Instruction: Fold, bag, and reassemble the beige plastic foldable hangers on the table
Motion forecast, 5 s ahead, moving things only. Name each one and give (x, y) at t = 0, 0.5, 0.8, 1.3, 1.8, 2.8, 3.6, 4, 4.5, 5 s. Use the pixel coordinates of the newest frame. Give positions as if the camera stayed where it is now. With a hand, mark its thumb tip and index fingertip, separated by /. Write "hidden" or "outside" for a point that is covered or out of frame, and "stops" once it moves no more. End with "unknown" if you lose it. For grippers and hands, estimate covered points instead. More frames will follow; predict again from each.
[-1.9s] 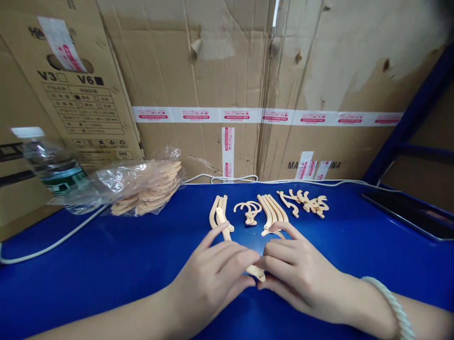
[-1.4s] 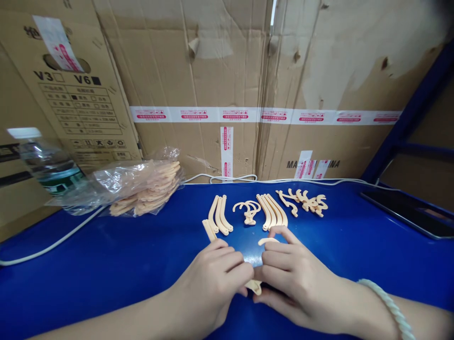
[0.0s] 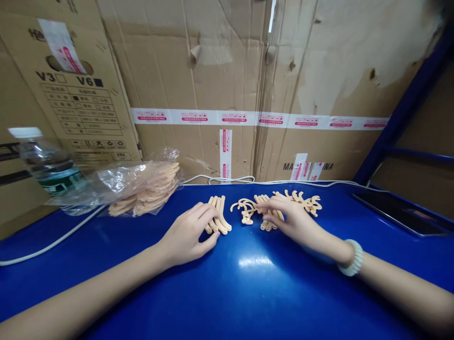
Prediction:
beige plastic hanger arm: (208, 224) (209, 205) stops
beige plastic hanger hook: (260, 210) (251, 206) (248, 202) (251, 204) stops
beige plastic hanger arm: hidden hidden hidden (260, 203) (262, 202) (268, 209) stops
beige plastic hanger arm: hidden hidden hidden (265, 202) (266, 201) (273, 209) stops
left hand: (216, 230)/(222, 223) (222, 241)/(231, 231) (227, 249)/(238, 229) (226, 250)/(238, 228) (223, 244)/(235, 227) (224, 243)/(233, 228) (250, 217)/(253, 216) (248, 218)/(254, 214) (214, 234)/(223, 229) (210, 224)/(218, 219)
right hand: (266, 213)/(257, 209) (261, 226)/(251, 214) (258, 229)/(245, 219) (268, 229)/(260, 225) (273, 223)/(264, 217) (302, 211)/(292, 206) (298, 193)/(293, 194) (302, 189)/(298, 193) (284, 177)/(283, 177) (302, 175)/(303, 176)

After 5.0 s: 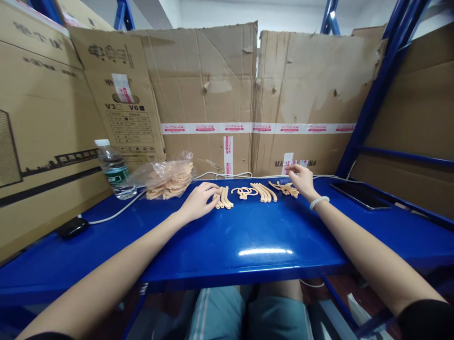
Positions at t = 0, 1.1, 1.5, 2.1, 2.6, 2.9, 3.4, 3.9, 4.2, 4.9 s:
beige plastic hanger arm: (216, 201) (216, 201) (216, 201) (216, 201) (213, 196) (208, 191) (225, 198) (217, 206) (217, 210) (219, 220)
beige plastic hanger hook: (249, 192) (249, 192) (249, 192) (249, 192) (247, 190) (248, 186) (247, 203) (243, 198) (248, 198) (246, 201)
left hand: (219, 197)/(224, 195) (215, 199)/(220, 195) (215, 200)/(221, 194) (215, 208)/(220, 205) (216, 208)/(220, 207) (215, 200)/(218, 203) (230, 210)/(223, 199) (234, 216)/(224, 211) (234, 218)/(223, 217) (235, 226)/(226, 226)
right hand: (284, 167)/(286, 168) (300, 168)/(292, 164) (290, 171)/(282, 167) (250, 192)/(247, 191) (244, 194)/(247, 193) (242, 185)/(246, 186) (246, 198)/(244, 199) (240, 214)/(246, 205) (241, 213)/(242, 210) (237, 216)/(243, 215)

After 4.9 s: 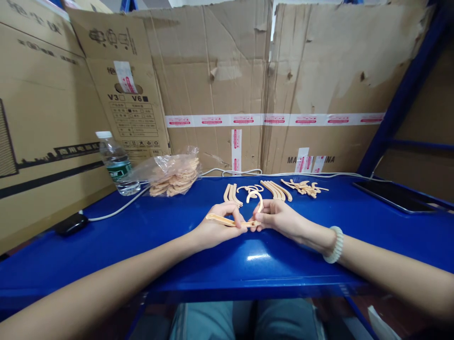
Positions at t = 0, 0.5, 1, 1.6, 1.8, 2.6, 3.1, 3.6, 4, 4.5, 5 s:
beige plastic hanger arm: (228, 222) (236, 203) (223, 204) (220, 202) (221, 204) (225, 209) (229, 208) (227, 207) (221, 199) (221, 196) (236, 218)
beige plastic hanger hook: (258, 200) (256, 199) (259, 196) (245, 192) (243, 194) (240, 204) (241, 205) (246, 198) (239, 190) (250, 190) (260, 201)
beige plastic hanger arm: (271, 190) (271, 190) (271, 190) (278, 185) (271, 183) (265, 191) (266, 197) (274, 197) (278, 203) (272, 210) (284, 212)
left hand: (247, 228)/(237, 229) (250, 220)/(242, 209) (251, 219)/(237, 213) (248, 216)/(241, 210) (250, 219)/(242, 212) (252, 225)/(241, 217) (255, 228)/(239, 213) (253, 224)/(234, 213) (247, 212)/(233, 206) (229, 200)/(223, 194) (228, 218)/(229, 216)
right hand: (250, 218)/(256, 216) (246, 219)/(253, 218) (272, 190)/(271, 191) (273, 189)/(271, 191) (278, 176)/(271, 177) (256, 211)/(258, 209) (255, 220)/(255, 214) (251, 220)/(258, 216) (265, 209)/(268, 202) (282, 215)/(284, 211) (296, 220)/(296, 218)

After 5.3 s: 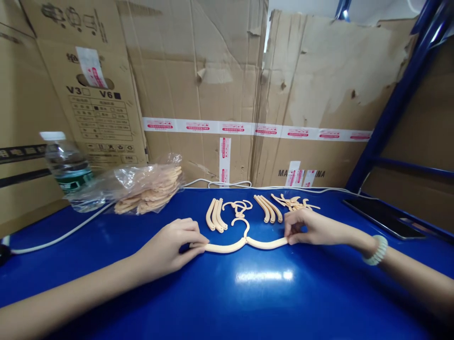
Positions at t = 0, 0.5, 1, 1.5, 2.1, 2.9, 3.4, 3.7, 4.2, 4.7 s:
beige plastic hanger arm: (221, 248) (218, 234) (216, 223) (217, 224) stops
beige plastic hanger hook: (245, 223) (241, 211) (237, 203) stops
beige plastic hanger arm: (270, 245) (260, 224) (251, 211) (251, 213) (253, 213) (253, 213) (253, 212) stops
beige plastic hanger hook: hidden (249, 201) (249, 201) (249, 201) (249, 201) (249, 201) (249, 201) (249, 201) (249, 201) (239, 198)
left hand: (204, 245)/(209, 249) (200, 229)/(209, 234) (198, 218)/(206, 220) (195, 221)/(206, 223) (191, 223)/(202, 224) (189, 225)/(199, 229) (190, 225)/(200, 226) (189, 218)/(198, 213) (202, 210)/(211, 213) (203, 211)/(210, 213)
right hand: (285, 243)/(287, 243) (276, 228)/(279, 229) (269, 216)/(271, 220) (274, 220)/(273, 222) (278, 221)/(275, 222) (279, 220)/(276, 221) (278, 219)/(276, 220) (280, 211)/(278, 211) (248, 195)/(246, 197) (237, 194)/(239, 196)

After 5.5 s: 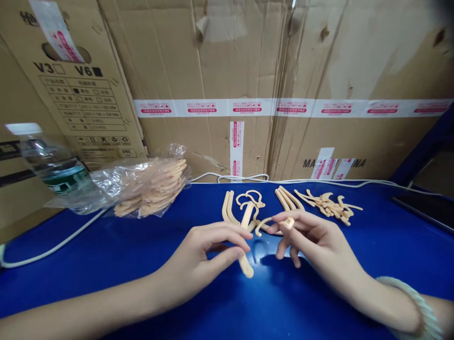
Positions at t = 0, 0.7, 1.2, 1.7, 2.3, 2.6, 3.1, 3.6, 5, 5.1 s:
beige plastic hanger arm: (241, 237) (230, 246) (221, 259) (224, 268) (227, 268) (235, 244) (228, 241) (225, 236) stops
beige plastic hanger hook: (271, 223) (283, 214) (272, 222) (273, 228) (271, 228) (269, 231) (253, 228) (249, 222) hidden hidden
beige plastic hanger arm: (283, 201) (283, 201) (283, 201) (283, 201) (283, 201) (283, 201) (287, 209) (284, 197) (278, 231) (280, 231)
left hand: (244, 248)/(254, 255) (248, 262)/(236, 250) (248, 265)/(236, 265) (251, 273)/(236, 273) (252, 276)/(235, 272) (254, 262)/(242, 244) (256, 269)/(239, 244) (258, 260)/(239, 242) (258, 271)/(244, 252) (258, 271)/(244, 251)
right hand: (278, 221)/(271, 222) (270, 242)/(273, 235) (263, 250)/(263, 256) (265, 254)/(270, 259) (259, 256)/(271, 261) (255, 259)/(267, 267) (280, 205)/(278, 211) (287, 196)/(283, 197) (259, 268)/(256, 261) (260, 269)/(257, 262)

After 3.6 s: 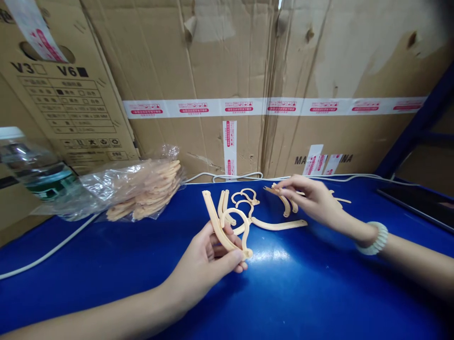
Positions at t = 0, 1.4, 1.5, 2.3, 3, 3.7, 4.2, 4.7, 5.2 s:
beige plastic hanger arm: (221, 233) (221, 233) (221, 232) (223, 235) (218, 233) (231, 253) (233, 240) (230, 239) (228, 239)
beige plastic hanger hook: (244, 219) hidden hidden (246, 228) (253, 206) (252, 218) (256, 210) stops
beige plastic hanger arm: (277, 194) (271, 226) (273, 225) (279, 234) (283, 232) (288, 245) (283, 237) stops
left hand: (254, 254)/(235, 238) (253, 265)/(240, 248) (254, 265)/(240, 247) (251, 267)/(238, 243) (215, 211)/(211, 220) (233, 256)/(237, 241) (225, 238)/(229, 243) (222, 239)/(229, 235) (216, 238)/(224, 233)
right hand: (280, 193)/(277, 193) (254, 262)/(251, 256) (255, 263)/(252, 257) (256, 284)/(255, 262) (297, 231)/(295, 224) (294, 247)/(287, 226) (292, 239)/(297, 232) (301, 218)/(298, 213) (303, 235)/(304, 226)

